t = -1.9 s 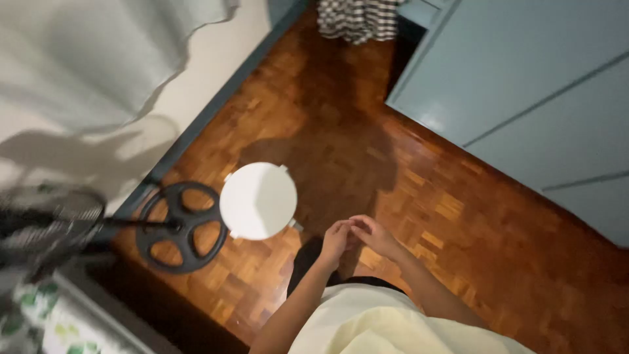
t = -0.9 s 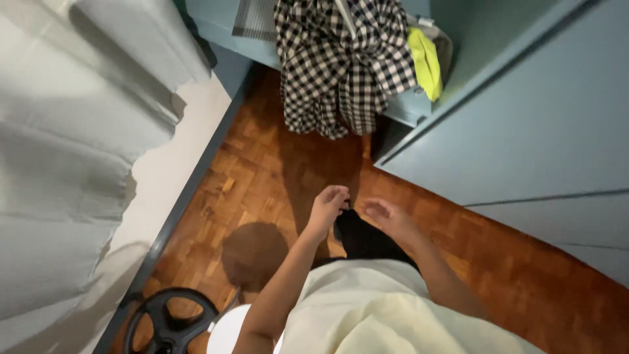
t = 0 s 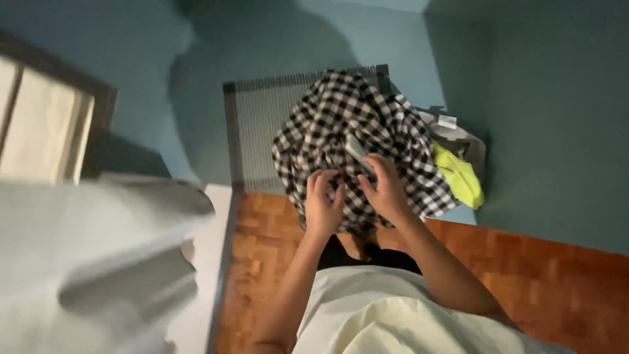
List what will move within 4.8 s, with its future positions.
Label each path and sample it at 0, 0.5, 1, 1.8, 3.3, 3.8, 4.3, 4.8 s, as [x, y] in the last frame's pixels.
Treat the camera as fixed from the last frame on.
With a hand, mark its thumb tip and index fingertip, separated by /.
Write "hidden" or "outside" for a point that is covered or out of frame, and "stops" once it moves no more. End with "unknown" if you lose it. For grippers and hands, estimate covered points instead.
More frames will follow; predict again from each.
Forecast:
black-and-white checkered blanket: [356, 148] [364, 167] [362, 182] [361, 178] [345, 191] [324, 204] [329, 239] [289, 226]
white remote control: [360, 154] [353, 156] [352, 162] [354, 155] [341, 171] [364, 151] [369, 171] [349, 186]
left hand: [342, 186]/[336, 173] [332, 165]/[325, 137] [337, 170]/[328, 153] [315, 158]/[315, 153] [307, 160]/[282, 136] [281, 207]/[267, 202] [302, 275]/[290, 278] [288, 272]/[278, 284]
right hand: [360, 175]/[364, 158] [349, 165]/[359, 150] [344, 172]/[356, 153] [342, 159]/[348, 138] [336, 176]/[340, 168] [355, 164]/[355, 141] [340, 169]/[342, 158] [325, 170]/[325, 169]

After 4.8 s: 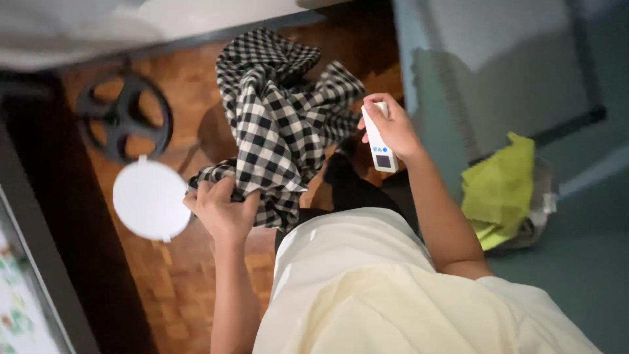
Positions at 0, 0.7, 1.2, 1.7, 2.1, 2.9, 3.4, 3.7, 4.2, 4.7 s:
black-and-white checkered blanket: [275, 128] [318, 241] [360, 287] [272, 234] [254, 242] [242, 205] [244, 225] [264, 267] outside outside
white remote control: [379, 139] [371, 196] [434, 247] [381, 133] [280, 139] [276, 126] [274, 137] stops
left hand: [257, 188]/[240, 195] [293, 268]/[279, 278] [328, 291]/[314, 302] [318, 250]/[304, 262] [302, 224]/[297, 238] [295, 193]/[287, 202] [298, 224]/[293, 232] [308, 278]/[307, 287] outside outside
right hand: [368, 103]/[367, 101] [360, 174]/[369, 168] [441, 241]/[450, 237] [356, 129]/[373, 102] [279, 150]/[267, 133] [283, 134]/[266, 120] [292, 222]/[258, 200] [303, 245]/[288, 251] outside outside

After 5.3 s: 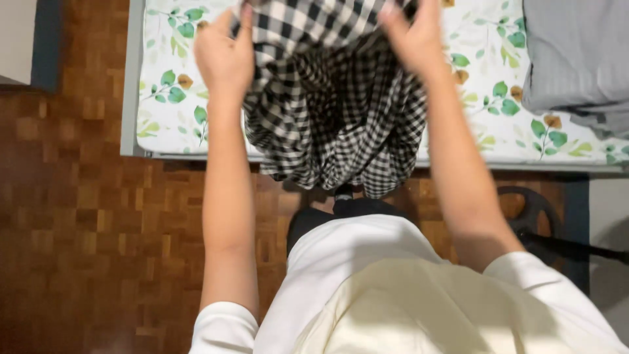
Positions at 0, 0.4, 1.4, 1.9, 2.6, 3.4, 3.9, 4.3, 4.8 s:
black-and-white checkered blanket: [336, 93] [331, 81] [304, 51] [298, 63] [315, 73] [312, 79] [314, 75] [303, 78] [297, 59]
left hand: [249, 8]/[238, 38] outside/[265, 11] [237, 23]/[249, 18] outside [288, 69]/[285, 47] [260, 55]/[259, 4] [265, 63]/[279, 52] [254, 54]/outside [249, 39]/[246, 13]
right hand: [389, 14]/[400, 9] [305, 98]/[302, 92] [351, 7]/outside [386, 45]/[395, 49] [297, 77]/[297, 60] [319, 69]/[319, 56] [316, 109]/[322, 68] [340, 84]/[337, 71] [315, 95]/[320, 47]

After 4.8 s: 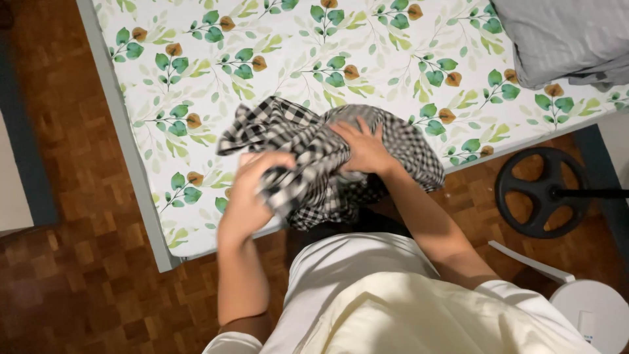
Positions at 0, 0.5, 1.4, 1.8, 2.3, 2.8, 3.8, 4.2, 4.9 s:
black-and-white checkered blanket: [329, 162] [312, 167] [306, 187] [269, 71] [267, 62] [276, 80] [300, 103] [297, 100] [300, 98]
left hand: [304, 189]/[294, 169] [301, 186]/[280, 144] [301, 184]/[285, 165] [297, 145]/[251, 97] [314, 162]/[331, 123] [252, 153]/[229, 126] [318, 216]/[323, 203] [334, 220]/[352, 214] [300, 195]/[306, 180]
right hand: [342, 171]/[332, 126] [348, 147]/[337, 131] [366, 193]/[366, 186] [321, 16]/outside [308, 139]/[297, 114] [346, 90]/[335, 86] [374, 161]/[379, 159] [322, 182]/[341, 179] [391, 78]/[389, 85]

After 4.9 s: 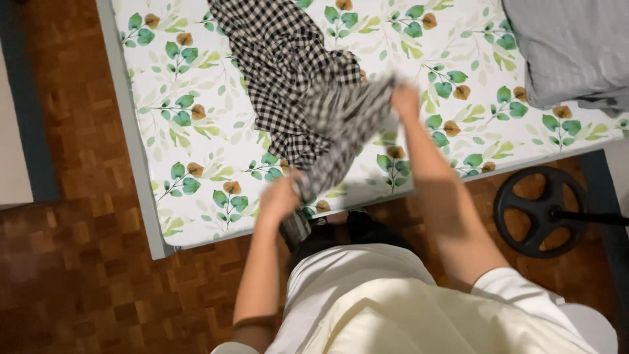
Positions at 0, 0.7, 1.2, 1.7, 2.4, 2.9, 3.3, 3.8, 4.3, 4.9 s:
black-and-white checkered blanket: [307, 98] [335, 112] [324, 72] [354, 98] [340, 131] [340, 131] [340, 131] [329, 113] [335, 116] [327, 104]
left hand: [298, 196]/[305, 181] [277, 205]/[278, 201] [266, 110]/[270, 109] [295, 195]/[284, 192] [313, 231]/[311, 224] [252, 250]/[252, 246] [230, 223]/[231, 217] [235, 157]/[235, 157] [275, 129]/[272, 139] [220, 68]/[219, 65]
right hand: [399, 86]/[397, 92] [436, 189]/[434, 196] [459, 75]/[457, 78] [484, 134]/[484, 138] [355, 191]/[359, 186] [264, 229]/[264, 228] [252, 186]/[257, 185] [278, 134]/[305, 138] [317, 164]/[319, 168] [337, 189]/[337, 192]

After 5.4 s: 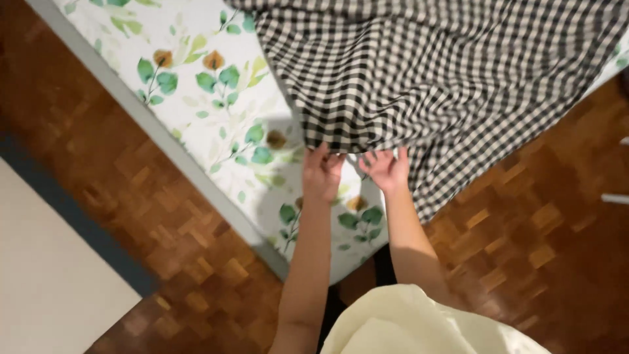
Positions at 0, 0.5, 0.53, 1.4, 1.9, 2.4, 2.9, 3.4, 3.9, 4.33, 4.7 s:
black-and-white checkered blanket: [418, 74] [394, 140] [397, 139] [385, 121] [354, 148] [341, 188] [320, 171] [277, 169] [261, 119] [256, 101] [208, 78]
left hand: [322, 146]/[318, 147] [297, 190]/[291, 198] [296, 186]/[292, 194] [307, 188]/[319, 190] [228, 143]/[241, 139] [187, 157]/[187, 154] [236, 197]/[234, 190] [208, 195]/[211, 198] [143, 66]/[165, 76] [166, 108]/[178, 117] [181, 61]/[191, 72]
right hand: [404, 144]/[392, 157] [372, 165]/[350, 161] [373, 164]/[348, 160] [337, 222]/[339, 244] [360, 234]/[349, 245] [401, 278]/[391, 280] [318, 256]/[320, 255] [220, 225]/[226, 217] [281, 227]/[270, 223] [173, 121]/[183, 131] [93, 93]/[111, 90]

